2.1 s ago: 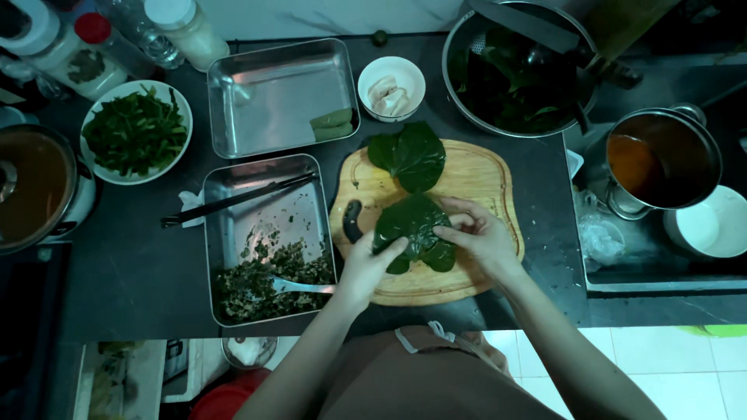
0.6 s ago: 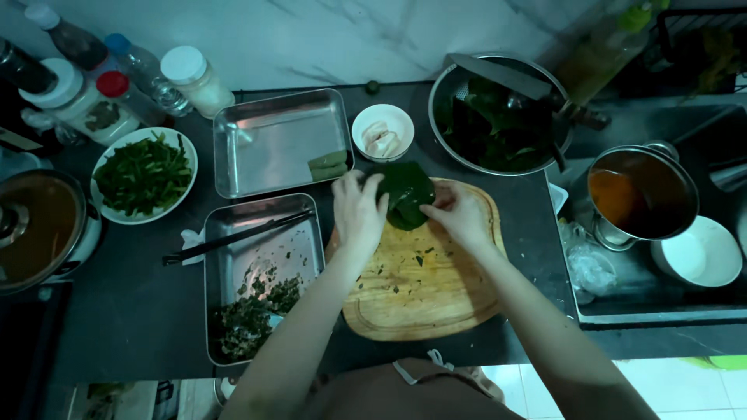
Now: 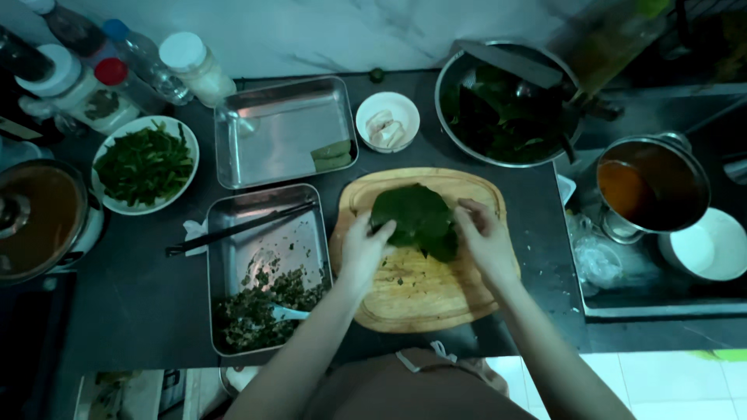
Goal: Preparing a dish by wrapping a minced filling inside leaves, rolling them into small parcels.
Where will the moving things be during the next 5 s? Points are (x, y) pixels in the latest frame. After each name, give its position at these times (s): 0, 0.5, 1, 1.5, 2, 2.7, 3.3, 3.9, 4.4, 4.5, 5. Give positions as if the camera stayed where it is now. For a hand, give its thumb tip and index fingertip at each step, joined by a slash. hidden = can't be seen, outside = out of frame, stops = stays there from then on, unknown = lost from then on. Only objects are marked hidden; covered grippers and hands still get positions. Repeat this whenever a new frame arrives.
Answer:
stacked dark green wrapping leaves: (413, 218) (414, 237) (422, 236) (422, 236) (419, 238) (414, 260) (425, 263) stops
metal spoon: (291, 314) (291, 314) (291, 314) (291, 314) (291, 314) (291, 314) (267, 328) (211, 294) (199, 302) (192, 300) (256, 287)
left hand: (399, 220)/(378, 208) (388, 237)/(373, 230) (397, 244)/(387, 216) (431, 276)/(424, 252) (429, 282)/(420, 254) (419, 316)/(420, 284) (206, 332)/(199, 319) (203, 329)/(200, 316) (227, 325)/(204, 301) (222, 311)/(203, 290) (246, 284)/(247, 275)
right hand: (459, 209)/(461, 202) (452, 238)/(457, 225) (434, 249)/(460, 214) (432, 239)/(454, 210) (423, 235)/(434, 233) (434, 273)/(428, 265) (315, 329)/(307, 314) (270, 269)/(275, 282) (257, 285)/(250, 286) (251, 281)/(244, 284) (313, 268)/(309, 278)

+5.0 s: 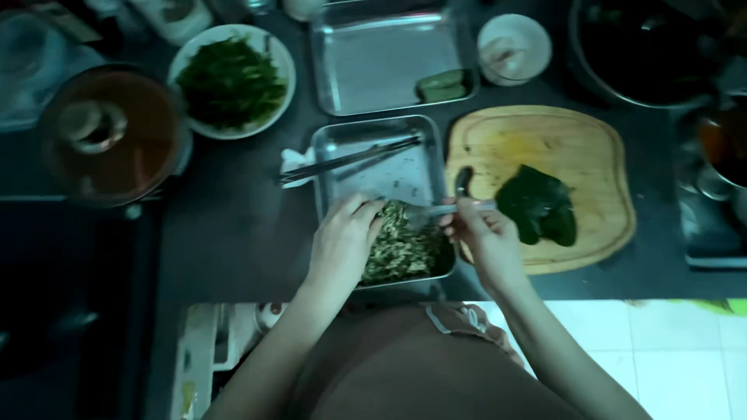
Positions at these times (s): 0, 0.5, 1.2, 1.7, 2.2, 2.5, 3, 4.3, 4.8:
metal spoon: (437, 211) (608, 206) (616, 215) (610, 214) (610, 215) (602, 213) (591, 186) (439, 232) (439, 232)
left hand: (388, 213)/(384, 205) (544, 215)/(549, 203) (558, 229)/(555, 206) (550, 228)/(545, 208) (557, 228)/(551, 209) (535, 221)/(536, 214) (542, 227)/(538, 208) (529, 243)/(548, 212) (551, 230)/(546, 211)
right hand: (460, 200)/(448, 210) (651, 202)/(633, 215) (660, 226)/(641, 221) (658, 223)/(644, 218) (661, 222)/(644, 217) (647, 218)/(632, 215) (659, 193)/(630, 195) (568, 242)/(575, 219) (570, 219)/(577, 213)

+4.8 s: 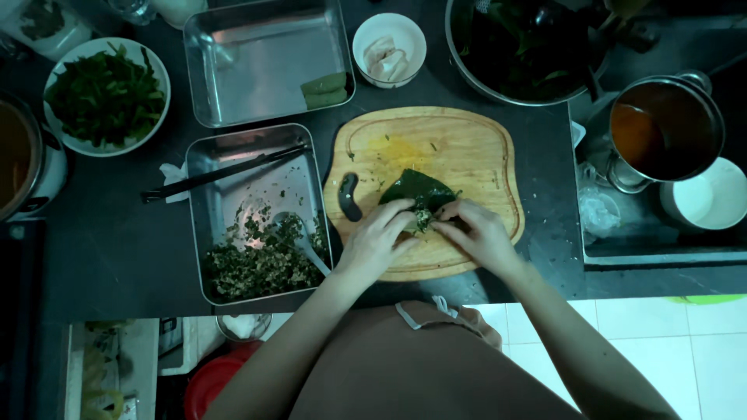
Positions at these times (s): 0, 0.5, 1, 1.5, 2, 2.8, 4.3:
stacked dark green wrapping leaves: (419, 199) (417, 198) (422, 197) (422, 201) (422, 206) (412, 203) (408, 212)
left hand: (420, 237)/(414, 218) (421, 223)/(419, 214) (422, 213)/(419, 211) (421, 232)/(419, 215) (433, 238)/(433, 212) (433, 245)/(441, 213) (395, 217)/(367, 219)
right hand: (434, 226)/(441, 219) (427, 225)/(426, 212) (428, 217)/(431, 200) (432, 225)/(443, 198) (464, 227)/(474, 223) (434, 234)/(434, 228) (431, 241)/(439, 238)

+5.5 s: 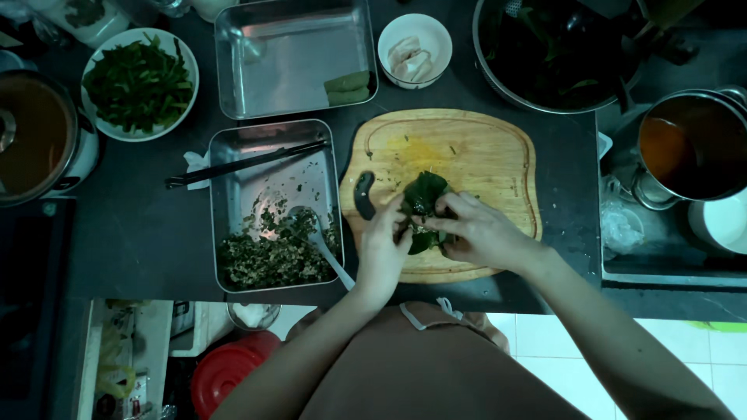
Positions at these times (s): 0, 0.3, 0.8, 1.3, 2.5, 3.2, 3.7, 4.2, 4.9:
stacked dark green wrapping leaves: (425, 210) (425, 211) (427, 210) (430, 213) (431, 212) (431, 209) (432, 203) (433, 198) (434, 196)
left hand: (412, 229)/(402, 195) (400, 227)/(401, 208) (417, 228)/(415, 219) (420, 231)/(417, 231) (413, 248)/(418, 239) (414, 233)/(415, 230) (420, 216)/(419, 210) (435, 228)/(427, 218) (433, 213)/(430, 211)
right hand: (447, 243)/(431, 226) (448, 247)/(432, 231) (444, 241)/(430, 222) (444, 240)/(445, 230) (452, 257)/(453, 246) (452, 236)/(449, 229) (445, 214)/(448, 208) (447, 214)/(450, 206) (442, 221)/(444, 217)

